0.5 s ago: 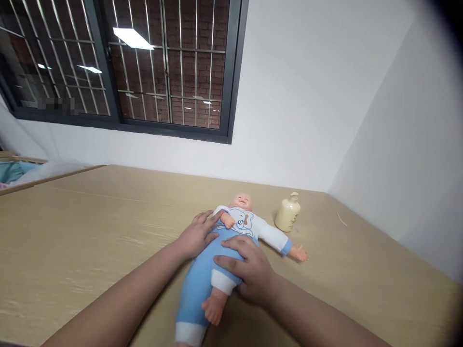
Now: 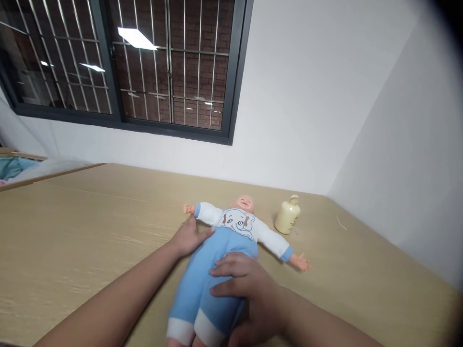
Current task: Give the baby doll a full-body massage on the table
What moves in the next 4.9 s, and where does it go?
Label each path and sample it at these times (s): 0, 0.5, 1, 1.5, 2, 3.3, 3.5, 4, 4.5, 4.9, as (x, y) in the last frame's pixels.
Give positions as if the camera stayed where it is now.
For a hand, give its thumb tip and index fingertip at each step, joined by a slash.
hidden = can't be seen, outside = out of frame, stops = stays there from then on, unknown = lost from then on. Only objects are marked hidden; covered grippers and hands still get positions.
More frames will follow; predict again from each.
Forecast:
baby doll in blue overalls: (226, 251) (228, 252) (224, 248) (200, 238) (215, 242) (225, 249) (224, 250) (228, 247) (228, 248) (227, 254)
left hand: (213, 229)/(202, 213) (214, 229)/(208, 239) (218, 228)/(216, 211) unknown
right hand: (228, 342)/(214, 296) (245, 238)/(254, 236) (236, 246)/(248, 222) (254, 244)/(243, 244) (243, 242)/(233, 230) (242, 242)/(241, 227) (243, 234)/(245, 219) (243, 222)/(239, 215) (237, 234)/(235, 234) (236, 238)/(240, 247)

